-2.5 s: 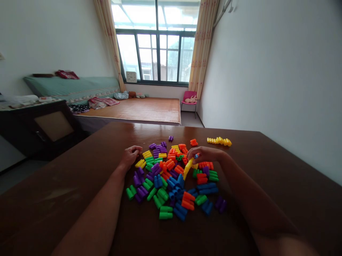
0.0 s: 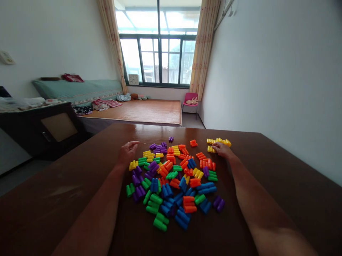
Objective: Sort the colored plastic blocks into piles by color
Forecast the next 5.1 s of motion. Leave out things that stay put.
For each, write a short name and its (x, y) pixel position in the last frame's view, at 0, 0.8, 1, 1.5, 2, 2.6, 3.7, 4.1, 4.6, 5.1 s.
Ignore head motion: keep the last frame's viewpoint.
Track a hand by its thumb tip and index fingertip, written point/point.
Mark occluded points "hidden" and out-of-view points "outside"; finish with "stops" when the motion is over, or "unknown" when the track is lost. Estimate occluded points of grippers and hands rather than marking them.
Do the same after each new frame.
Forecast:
yellow plastic block: (198, 174) (198, 174) (198, 175) (204, 144) (212, 146) stops
left hand: (138, 145)/(139, 143) (135, 150)/(137, 148) stops
right hand: (214, 146)/(213, 147) (199, 167)/(198, 164) (199, 180)/(199, 171) (206, 143)/(206, 143) (215, 143)/(217, 146) (206, 142)/(210, 141) (216, 146)/(221, 146) (217, 152)/(219, 150) (190, 146)/(187, 141) (181, 157)/(180, 151)

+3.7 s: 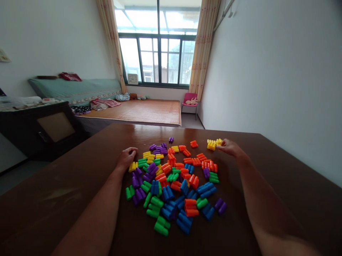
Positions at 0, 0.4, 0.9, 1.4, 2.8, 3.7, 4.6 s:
yellow plastic block: (175, 149) (175, 149) (175, 149) (179, 155) (218, 147) hidden (217, 147)
yellow plastic block: (146, 154) (146, 154) (146, 154) (146, 154) (146, 154) (147, 155) (227, 147)
left hand: (135, 151)/(137, 150) (135, 152)/(137, 150) (136, 152)/(137, 151) (136, 151)/(137, 151) (135, 151)/(137, 150) (149, 159)/(152, 151) (140, 144)/(140, 141)
right hand: (217, 147)/(221, 147) (217, 153)/(220, 151) (190, 147)/(187, 142) (181, 158)/(180, 152) (217, 151)/(220, 147) (206, 143)/(204, 141) (229, 147)/(232, 148)

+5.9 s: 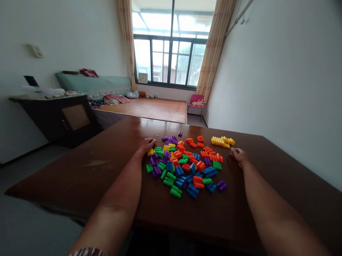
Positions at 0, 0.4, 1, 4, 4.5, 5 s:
heap of mixed colored blocks: (183, 165) (183, 165) (183, 165) (173, 165) (169, 165) (166, 159)
right hand: (231, 147)/(232, 150) (230, 152)/(229, 153) (229, 153)/(229, 154) (190, 130)/(187, 131) (192, 175)/(189, 156) (181, 158)/(180, 150)

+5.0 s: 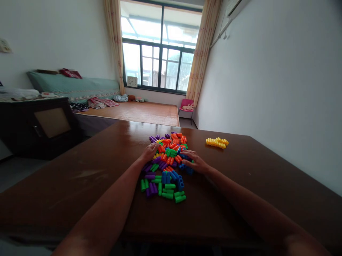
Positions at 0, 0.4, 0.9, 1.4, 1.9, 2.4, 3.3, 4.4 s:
yellow plastic block: hidden hidden hidden hidden hidden hidden (156, 155) (219, 140)
left hand: (160, 144)/(161, 147) (159, 144)/(161, 148) (159, 144)/(160, 147) (160, 145)/(160, 147) (158, 143)/(159, 144) (167, 146)/(166, 146) (155, 159)/(154, 155) (153, 147)/(153, 146)
right hand: (184, 160)/(181, 153) (200, 149)/(198, 149) (198, 143)/(197, 142) (207, 141)/(204, 142) (230, 136)/(227, 137) (188, 150)/(186, 150) (190, 156)/(186, 154) (219, 140)/(221, 139)

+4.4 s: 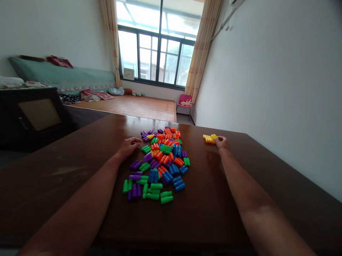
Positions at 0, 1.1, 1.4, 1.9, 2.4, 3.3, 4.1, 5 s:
orange plastic block: hidden hidden (179, 135) (208, 148) stops
orange plastic block: hidden hidden hidden hidden hidden (159, 137) (157, 141) (210, 143)
left hand: (142, 144)/(142, 142) (141, 145)/(143, 145) (141, 145)/(143, 144) (142, 146)/(143, 145) (143, 145)/(143, 145) (140, 147)/(143, 145) (156, 143)/(155, 144) (148, 140)/(148, 142)

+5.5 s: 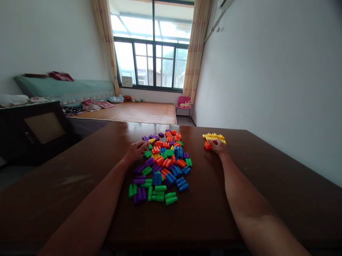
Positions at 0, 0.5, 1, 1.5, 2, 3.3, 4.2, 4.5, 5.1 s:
orange plastic block: hidden hidden (174, 138) (177, 137) (214, 146) (214, 148) (214, 148) hidden hidden
orange plastic block: hidden hidden hidden hidden hidden (160, 149) (189, 132) (215, 146) (215, 146)
left hand: (149, 144)/(149, 147) (149, 146)/(150, 145) (155, 155)/(157, 150) (155, 147)/(155, 144) (148, 144)/(148, 144) (161, 156)/(162, 150) (156, 145)/(156, 143) (154, 145)/(154, 144) (152, 144)/(152, 144)
right hand: (208, 141)/(212, 144) (209, 140)/(213, 141) (175, 144)/(175, 142) (178, 142)/(179, 137) (215, 145)/(219, 147) (165, 152)/(165, 149) (188, 136)/(191, 134) (214, 143)/(219, 143) (216, 142)/(217, 143)

